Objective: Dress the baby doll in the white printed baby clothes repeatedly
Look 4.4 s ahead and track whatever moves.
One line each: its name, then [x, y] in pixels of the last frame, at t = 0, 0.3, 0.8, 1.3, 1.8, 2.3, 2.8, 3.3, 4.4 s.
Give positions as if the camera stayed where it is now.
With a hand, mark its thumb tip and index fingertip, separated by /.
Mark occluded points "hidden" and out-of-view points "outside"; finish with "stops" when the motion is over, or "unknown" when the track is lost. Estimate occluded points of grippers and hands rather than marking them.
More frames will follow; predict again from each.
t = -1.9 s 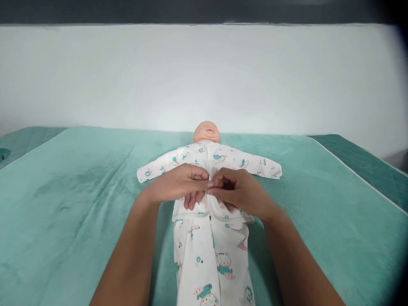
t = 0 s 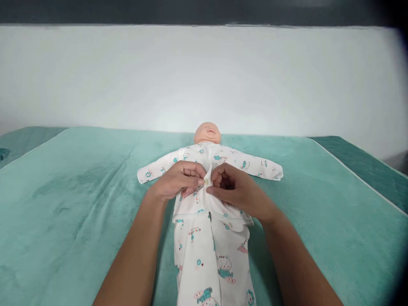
white printed baby shirt: [210, 175] [208, 175] [209, 178] [207, 178] [208, 180] [208, 182] [211, 181] [212, 186] [208, 177]
left hand: [206, 182]/[204, 183] [205, 185]/[203, 187] [194, 164]/[189, 176] [197, 155]/[198, 170] [207, 155]/[213, 142] [201, 153]/[206, 143] [174, 232]/[177, 213] [172, 235]/[175, 231] [137, 164]/[135, 151]
right hand: [210, 189]/[216, 185] [208, 186]/[217, 189] [232, 162]/[228, 159] [217, 171]/[211, 158] [215, 171]/[213, 152] [212, 160]/[208, 148] [244, 232]/[242, 204] [251, 227]/[249, 227] [278, 159]/[277, 158]

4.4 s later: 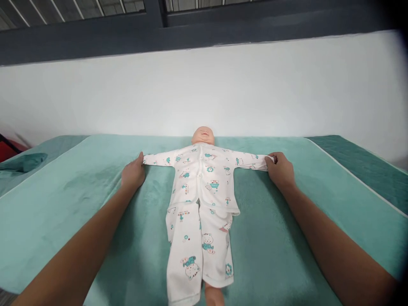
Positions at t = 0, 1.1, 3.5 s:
white printed baby pants: [200, 247] [200, 245] [206, 237]
left hand: [143, 164]/[142, 153] [187, 299]/[178, 266] [179, 174]/[183, 169]
right hand: [268, 158]/[268, 157] [225, 273]/[222, 265] [226, 173]/[220, 166]

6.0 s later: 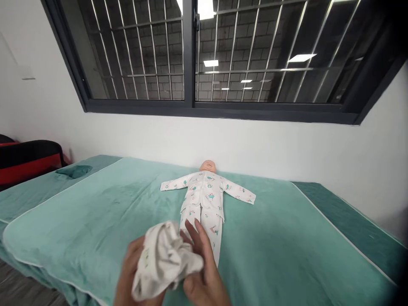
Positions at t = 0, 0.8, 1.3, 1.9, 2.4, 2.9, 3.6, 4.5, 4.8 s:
white printed baby shirt: [205, 190] [205, 190] [205, 190] [205, 190] [205, 190] [205, 190] [198, 177] stops
crumpled cream baby onesie: [164, 259] [198, 248] [210, 249] [189, 238] [229, 217] [263, 229] [271, 230] stops
right hand: [193, 281]/[196, 222] [205, 236]/[207, 220] [219, 240]/[213, 226] [193, 253]/[200, 215] [237, 209]/[250, 189] [256, 228]/[261, 209] [207, 172]/[209, 176] [205, 182]/[209, 181] [206, 180]/[208, 184]

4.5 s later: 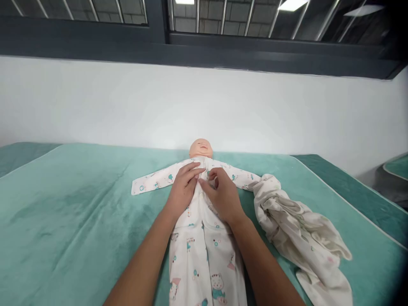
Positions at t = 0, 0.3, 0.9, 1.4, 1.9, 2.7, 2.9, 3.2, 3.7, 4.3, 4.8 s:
white printed baby shirt: [202, 195] [202, 188] [211, 186] [204, 191] [203, 191] [209, 190] [206, 186] [207, 192] [212, 192] [164, 193] [214, 171]
left hand: [197, 175]/[206, 171] [196, 174]/[207, 171] [197, 174]/[205, 172] [196, 176]/[205, 176] [196, 176]/[205, 176] [201, 191]/[207, 189] [203, 192]/[205, 194] [204, 191]/[205, 193] [204, 188]/[206, 193] [140, 171]/[139, 172] [179, 173]/[184, 164]
right hand: [203, 180]/[208, 178] [204, 176]/[207, 182] [209, 174]/[208, 180] [208, 177]/[208, 182] [209, 182]/[208, 184] [211, 187]/[215, 191] [203, 202]/[212, 203] [211, 198]/[216, 204] [213, 191]/[210, 194] [244, 188]/[243, 190] [215, 174]/[211, 163]

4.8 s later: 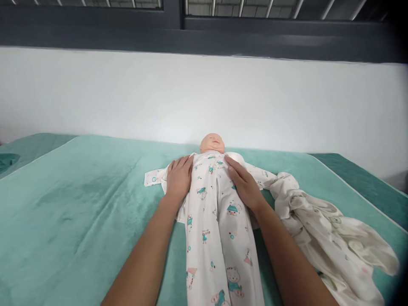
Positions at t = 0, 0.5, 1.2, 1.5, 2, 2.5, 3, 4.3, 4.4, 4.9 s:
white printed baby shirt: [239, 163] [178, 196] [178, 202] [180, 202] [188, 198] [183, 198] [181, 202] [253, 194] [250, 192] [245, 188]
baby doll: [213, 181] [213, 181] [212, 182] [214, 182] [225, 179] [221, 182] [217, 180] [203, 169] [200, 167] [194, 168]
left hand: [191, 166]/[195, 157] [177, 169]/[182, 162] [180, 172]/[181, 162] [181, 173]/[181, 161] [177, 177]/[176, 167] [166, 172]/[166, 161] [171, 177]/[173, 163] [237, 170]/[240, 165] [234, 165]/[239, 162] [226, 154]/[230, 150]
right hand: [229, 168]/[224, 157] [255, 172]/[254, 163] [185, 170]/[183, 164] [186, 173]/[183, 166] [202, 158]/[201, 156] [190, 167]/[185, 160] [238, 161]/[235, 153] [258, 168]/[251, 164] [261, 167]/[254, 163] [264, 169]/[262, 163]

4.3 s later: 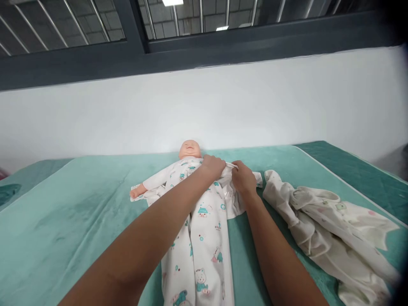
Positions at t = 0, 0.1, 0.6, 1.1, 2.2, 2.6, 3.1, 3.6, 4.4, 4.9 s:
white printed baby shirt: [233, 196] [230, 194] [225, 191] [229, 201] stops
white printed baby pants: [199, 238] [199, 238] [199, 238] [199, 238] [188, 257] [188, 269] [189, 275] [192, 290] outside hidden
baby doll: [190, 176] [186, 175] [179, 177] [190, 185] [189, 193] stops
left hand: [217, 174]/[221, 169] [212, 170]/[218, 166] [201, 161]/[206, 157] [194, 169]/[195, 162] [174, 194]/[167, 202] [163, 236]/[163, 220] [166, 242]/[167, 218] [162, 258]/[159, 250] outside unknown
right hand: [236, 169]/[231, 166] [239, 168]/[234, 165] [242, 170]/[241, 164] [243, 163]/[240, 157] [206, 181]/[219, 192] [207, 226]/[210, 214] [208, 235]/[209, 223] [222, 260]/[224, 257] outside unknown

